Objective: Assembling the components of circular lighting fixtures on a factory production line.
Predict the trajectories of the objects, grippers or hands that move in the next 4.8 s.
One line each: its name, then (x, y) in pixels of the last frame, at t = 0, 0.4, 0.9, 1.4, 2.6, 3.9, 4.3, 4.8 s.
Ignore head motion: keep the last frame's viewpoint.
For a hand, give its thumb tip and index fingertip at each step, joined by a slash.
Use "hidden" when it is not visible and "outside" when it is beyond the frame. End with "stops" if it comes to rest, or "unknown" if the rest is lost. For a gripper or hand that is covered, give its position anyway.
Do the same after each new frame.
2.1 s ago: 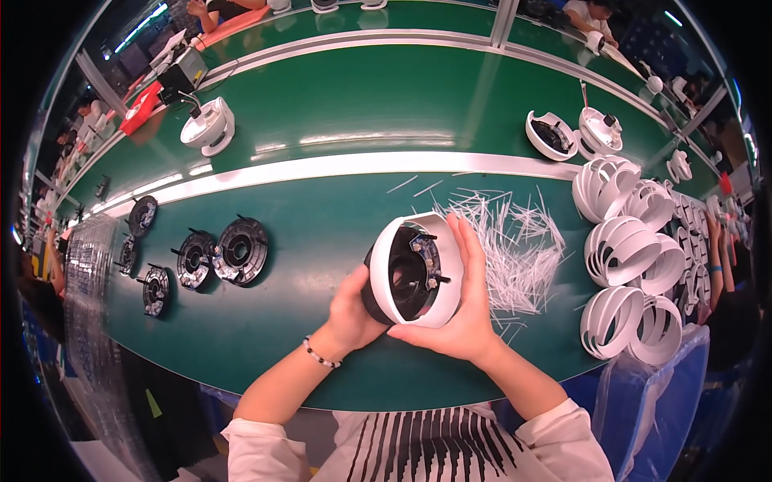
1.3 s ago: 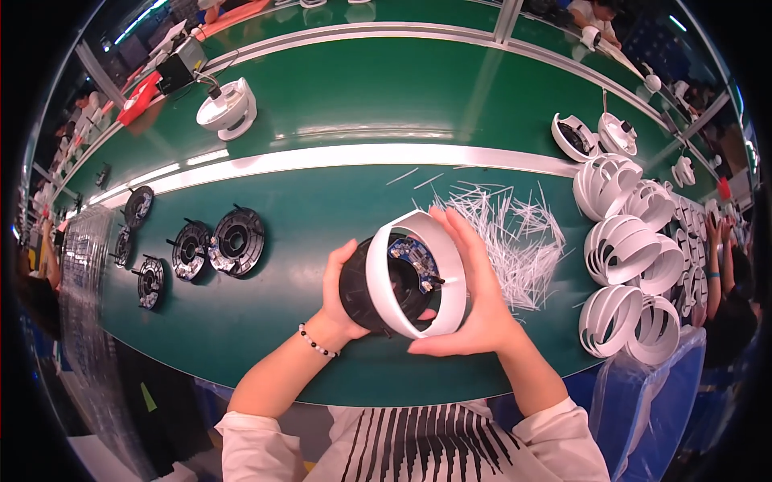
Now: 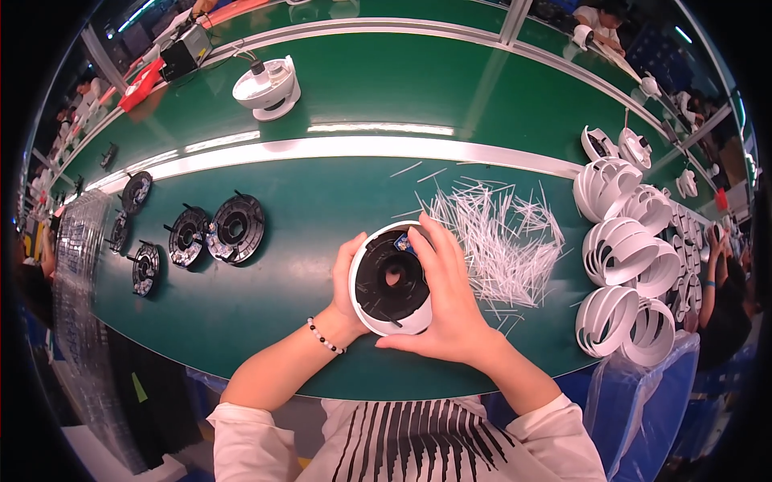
white plastic ring housing: (396, 278) (397, 282) (390, 269) (381, 265) (296, 109) (417, 101) stops
black disc with circuit board: (392, 277) (396, 281) (390, 266) (382, 265) (298, 108) (417, 101) stops
white plastic ring housing: (609, 319) (609, 319) (609, 319) (609, 319) (609, 319) (498, 362) (434, 351) (453, 278)
black disc with circuit board: (235, 227) (235, 227) (235, 227) (235, 227) hidden (233, 233) (290, 232) (378, 225)
left hand: (357, 231)/(408, 232) (349, 221)/(418, 234) (353, 256)/(408, 229) (322, 226)/(389, 218) (255, 101)/(240, 123) (237, 216)/(235, 190) (270, 214)/(265, 210) (353, 224)/(346, 201)
right hand: (389, 336)/(415, 230) (396, 339)/(417, 226) (378, 325)/(439, 216) (386, 317)/(421, 237) (380, 318)/(406, 261) (559, 329)/(565, 316) (457, 351)/(477, 310) (435, 336)/(486, 232)

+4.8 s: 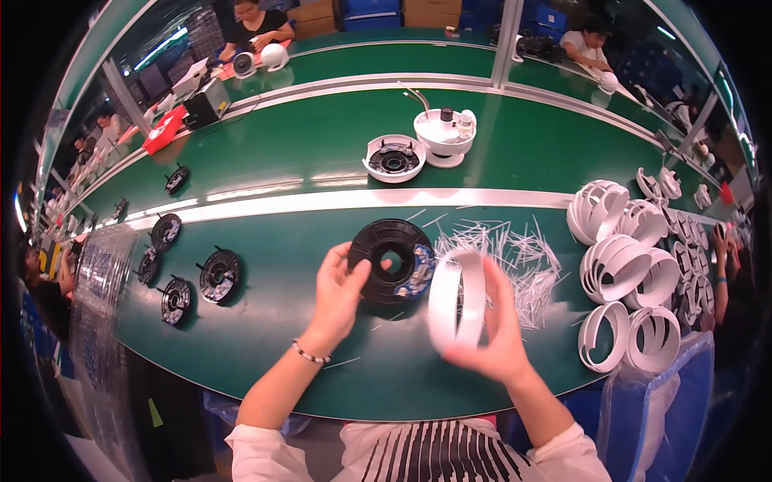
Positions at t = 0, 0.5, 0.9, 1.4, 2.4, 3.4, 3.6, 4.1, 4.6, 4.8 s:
white plastic ring housing: (457, 304) (419, 284) (420, 301) (406, 305) (402, 290) (410, 180) (399, 158) (388, 166) stops
black disc with circuit board: (391, 261) (413, 277) (389, 303) (384, 307) (399, 283) (413, 176) (399, 156) (386, 166) stops
white plastic ring housing: (604, 337) (604, 337) (604, 337) (604, 337) (604, 337) (604, 337) (604, 333) (612, 334) (572, 359) (492, 382)
black disc with circuit board: (220, 276) (220, 276) (220, 276) (220, 276) (220, 276) (220, 276) (220, 276) (220, 276) (243, 270) (274, 248)
left hand: (371, 262)/(364, 243) (375, 278)/(416, 266) (386, 279)/(418, 264) (386, 273)/(431, 271) (368, 293)/(403, 248) (340, 174)/(353, 174) (357, 149)/(367, 149) (236, 196)/(231, 181) (238, 261)/(233, 245) (269, 241)/(267, 225)
right hand: (441, 351)/(482, 261) (402, 336)/(447, 246) (413, 345)/(471, 250) (405, 348)/(435, 255) (381, 349)/(438, 264) (585, 352)/(608, 331) (583, 356)/(588, 350) (626, 347)/(623, 344) (574, 380)/(574, 379) (501, 386)/(494, 378)

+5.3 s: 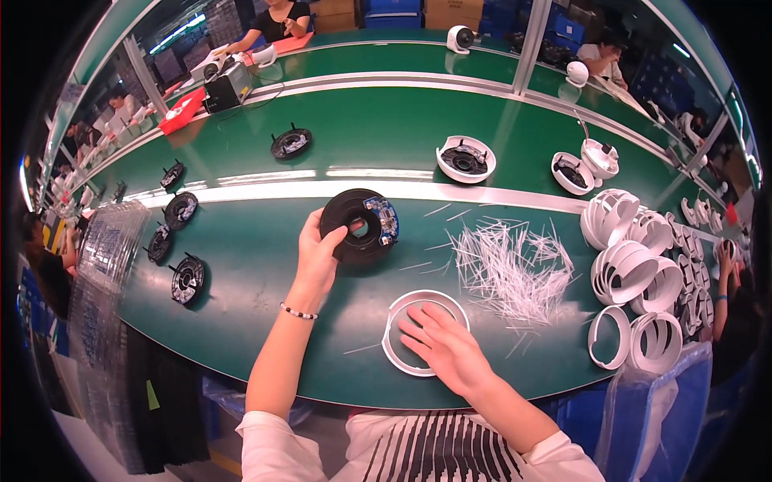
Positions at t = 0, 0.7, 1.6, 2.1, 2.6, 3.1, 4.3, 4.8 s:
white plastic ring housing: (426, 333) (412, 326) (410, 284) (415, 284) (493, 285) (487, 175) (533, 162) (533, 162)
black disc with circuit board: (358, 227) (364, 238) (408, 282) (414, 283) (489, 285) (487, 175) (532, 162) (532, 162)
white plastic ring housing: (609, 337) (609, 337) (609, 337) (609, 337) (609, 337) (609, 337) (468, 366) (451, 350)
black disc with circuit board: (291, 143) (291, 143) (291, 143) (291, 143) (291, 143) (291, 143) (428, 147) (384, 241)
left hand: (344, 227)/(339, 208) (354, 241)/(357, 219) (374, 252)/(416, 251) (355, 246)/(417, 258) (368, 246)/(398, 242) (421, 151)/(436, 158) (386, 150)/(381, 134) (359, 256)/(351, 231)
right hand: (431, 326)/(423, 305) (428, 369)/(421, 269) (392, 344)/(437, 246) (399, 342)/(433, 248) (396, 337)/(440, 267) (572, 366)/(593, 348) (435, 405)/(427, 390) (436, 393)/(430, 331)

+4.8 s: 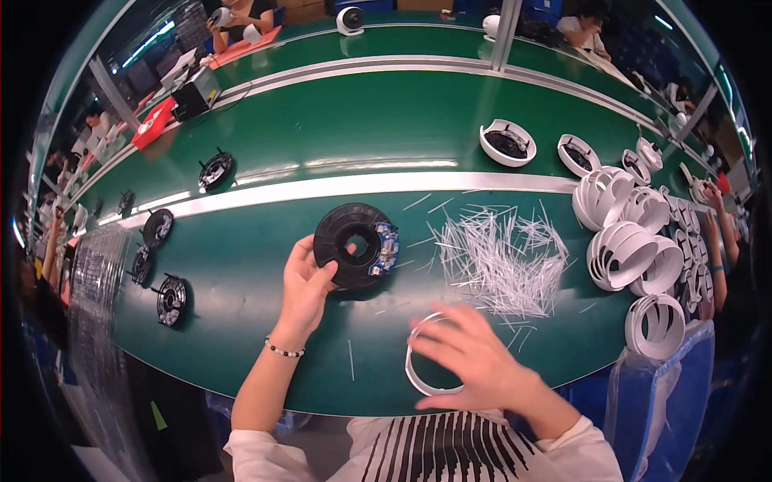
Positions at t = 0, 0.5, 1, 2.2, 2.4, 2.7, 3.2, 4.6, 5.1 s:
white plastic ring housing: (442, 354) (446, 293) (402, 286) (370, 296) (371, 296) (376, 293) (386, 293) (470, 111) (470, 111)
black disc with circuit board: (356, 246) (360, 247) (387, 288) (369, 292) (371, 293) (374, 290) (384, 294) (469, 112) (469, 112)
white plastic ring housing: (625, 255) (625, 255) (625, 255) (625, 255) (625, 255) (625, 255) (625, 255) (623, 261) (583, 295)
black disc with circuit board: (216, 170) (216, 170) (216, 170) (216, 170) (216, 170) (216, 170) (216, 170) (333, 157) (361, 158)
left hand: (335, 261)/(325, 234) (352, 275)/(331, 241) (375, 328)/(395, 274) (345, 315)/(377, 249) (336, 332)/(360, 243) (327, 298)/(366, 241) (346, 260)/(384, 266) (327, 144)/(316, 125) (351, 148)/(342, 148)
right hand: (430, 400)/(416, 338) (438, 355)/(471, 241) (385, 338)/(436, 237) (349, 357)/(411, 251) (340, 355)/(412, 256) (345, 348)/(407, 257) (436, 338)/(463, 277) (654, 246)/(656, 237) (632, 275)/(640, 258)

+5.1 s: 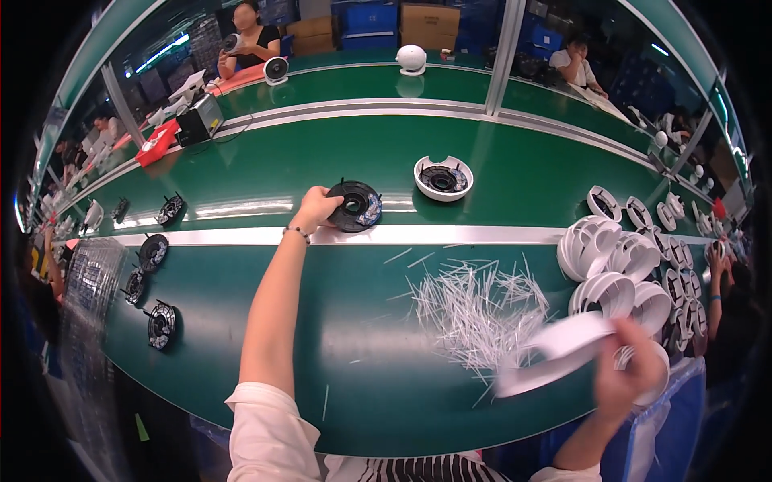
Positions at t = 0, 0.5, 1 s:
white plastic ring housing: (556, 354) (401, 395) (382, 393)
black disc with circuit board: (352, 206) (339, 294) (324, 304)
left hand: (341, 197)/(334, 195) (328, 285)/(319, 270) (311, 291)/(322, 276)
right hand: (606, 335)/(615, 320) (430, 375)/(433, 347) (400, 430)/(389, 345)

